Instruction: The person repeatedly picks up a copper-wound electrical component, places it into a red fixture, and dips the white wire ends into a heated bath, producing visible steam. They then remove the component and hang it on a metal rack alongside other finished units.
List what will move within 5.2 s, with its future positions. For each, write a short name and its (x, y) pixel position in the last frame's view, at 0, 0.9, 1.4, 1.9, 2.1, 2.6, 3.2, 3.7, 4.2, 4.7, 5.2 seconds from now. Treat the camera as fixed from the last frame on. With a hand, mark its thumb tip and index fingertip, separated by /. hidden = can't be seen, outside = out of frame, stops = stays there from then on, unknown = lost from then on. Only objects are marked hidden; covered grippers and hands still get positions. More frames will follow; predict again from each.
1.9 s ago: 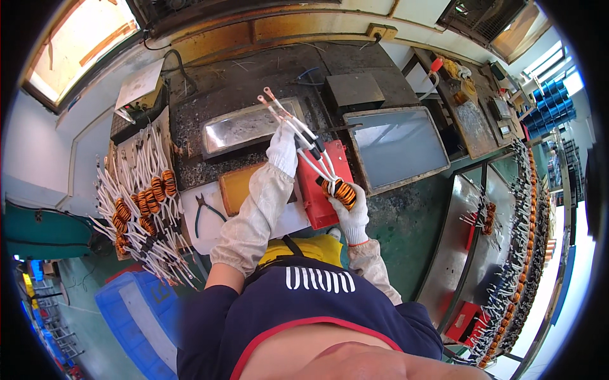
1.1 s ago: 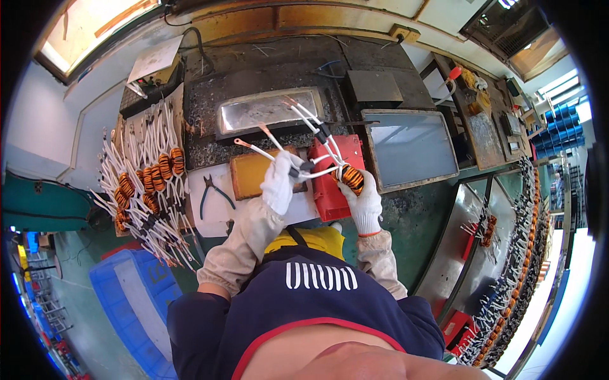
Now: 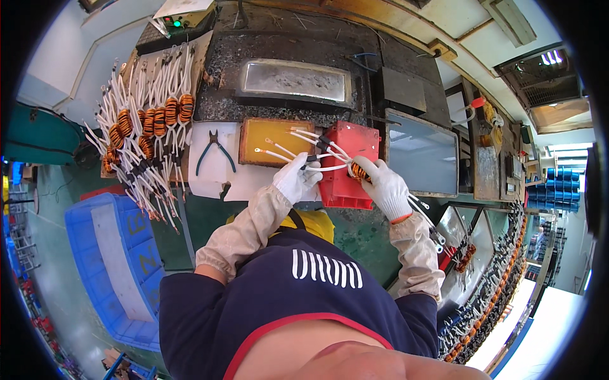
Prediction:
copper-wound coil with white leads: (360, 171) (359, 169) (362, 169) (363, 143) (361, 138) (357, 131) stops
left hand: (301, 154)/(311, 158) (300, 153)/(312, 160) (309, 145)/(316, 147) (328, 112)/(328, 115) (328, 107)/(327, 111) (325, 102)/(326, 107) (322, 101)/(326, 108) (342, 134)/(342, 108) (344, 120)/(350, 106) (342, 124)/(351, 107) (343, 127)/(351, 106)
right hand: (365, 181)/(360, 161) (363, 177)/(358, 157) (365, 179)/(365, 156) (364, 154)/(367, 133) (362, 149)/(367, 128) (362, 139)/(364, 123) stops

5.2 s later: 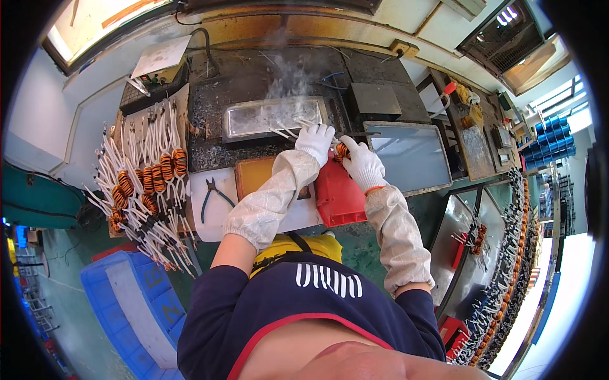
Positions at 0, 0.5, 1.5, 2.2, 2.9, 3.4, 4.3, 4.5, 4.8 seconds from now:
copper-wound coil with white leads: (341, 150) (341, 151) (344, 153) (358, 174) (369, 198) (363, 202) (361, 196) stops
left hand: (328, 150)/(330, 128) (324, 144)/(330, 130) (329, 141)/(331, 131) (344, 160)/(350, 146) (335, 225)/(339, 214) (337, 222)/(338, 213) (335, 218)/(338, 208) (348, 200)/(362, 191) (344, 165)/(357, 143)
right hand: (347, 156)/(345, 140) (347, 156)/(345, 140) (348, 162)/(347, 143) (356, 183)/(363, 164) (361, 203)/(383, 193) (354, 209)/(372, 196) (352, 206)/(369, 194) stops

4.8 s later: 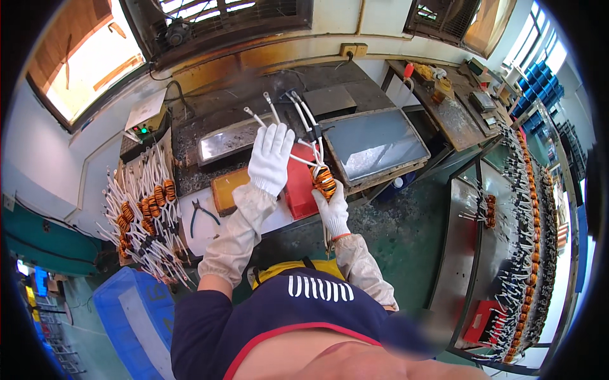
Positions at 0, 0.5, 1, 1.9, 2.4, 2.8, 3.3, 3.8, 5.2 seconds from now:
left hand: (284, 154)/(288, 131) (319, 163)/(331, 144) (331, 200)/(339, 181) (294, 173)/(292, 167) (288, 133)/(290, 126) (295, 159)/(289, 149) (316, 203)/(310, 184) stops

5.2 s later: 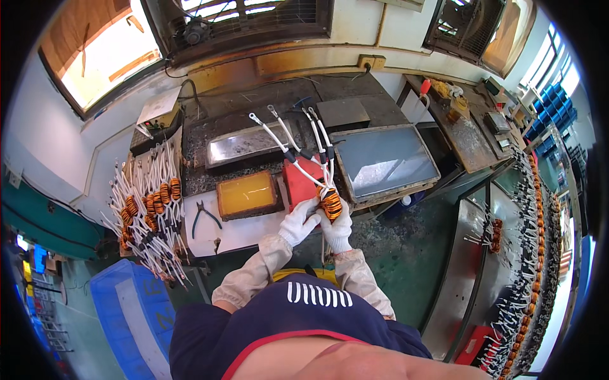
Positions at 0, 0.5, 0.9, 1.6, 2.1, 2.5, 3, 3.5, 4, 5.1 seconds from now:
copper-wound coil with white leads: (330, 203) (330, 202) (329, 202) (329, 201) (330, 202) (330, 202) (331, 205) (327, 206) (334, 212) (410, 213)
left hand: (317, 217)/(315, 198) (317, 217)/(314, 198) (316, 216)/(313, 198) (317, 216)/(315, 197) (317, 217)/(315, 198) (317, 217)/(315, 198) (313, 213)/(309, 193) (310, 207)/(317, 193) (312, 212)/(320, 199) (396, 212)/(406, 203)
right hand: (320, 211)/(336, 197) (319, 211)/(336, 198) (319, 211)/(336, 197) (320, 210)/(337, 196) (320, 210)/(337, 196) (320, 210)/(337, 196) (320, 210)/(337, 199) (317, 211)/(336, 201) (322, 212)/(341, 205) (403, 216)/(420, 212)

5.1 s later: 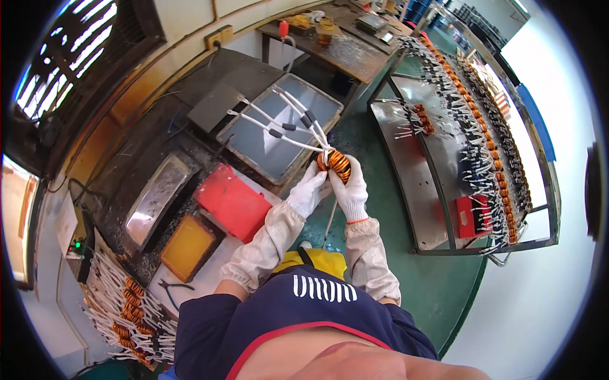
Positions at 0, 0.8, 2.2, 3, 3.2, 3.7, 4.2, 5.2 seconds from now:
copper-wound coil with white leads: (336, 164) (342, 162) (400, 169) (405, 146) (416, 146) hidden hidden hidden
left hand: (323, 173)/(326, 157) (334, 172)/(343, 169) (393, 170)/(401, 164) (401, 150)/(400, 142) (413, 151)/(411, 142) unknown
right hand: (332, 172)/(345, 158) (346, 168)/(348, 150) (399, 172)/(410, 156) (397, 236)/(400, 236) (400, 236)/(400, 238) (387, 232)/(385, 238) (386, 221)/(383, 230) (392, 216)/(389, 223)

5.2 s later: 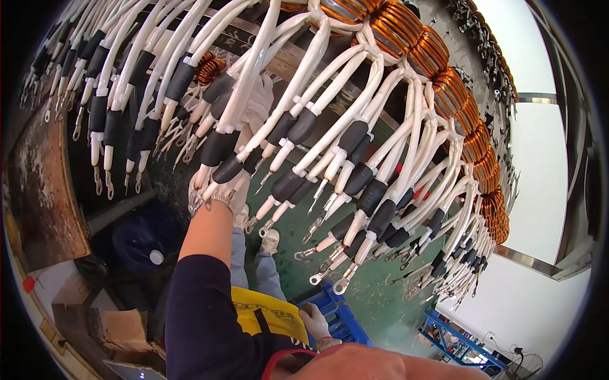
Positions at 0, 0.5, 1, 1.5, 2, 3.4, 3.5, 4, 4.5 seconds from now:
copper-wound coil with white leads: hidden hidden (246, 93) (255, 92) (264, 91) (172, 62) stops
small bunch of copper-wound coils with white leads: (211, 69) (211, 69) (214, 76) (224, 71) (228, 72) (146, 57) stops
right hand: (302, 311)/(306, 305) (298, 311)/(303, 304) (272, 212)/(276, 199) (262, 110)/(274, 96) (262, 102)/(275, 95) (193, 181)/(197, 166) (210, 225)/(213, 212) (229, 259)/(228, 246) (255, 251)/(252, 238)

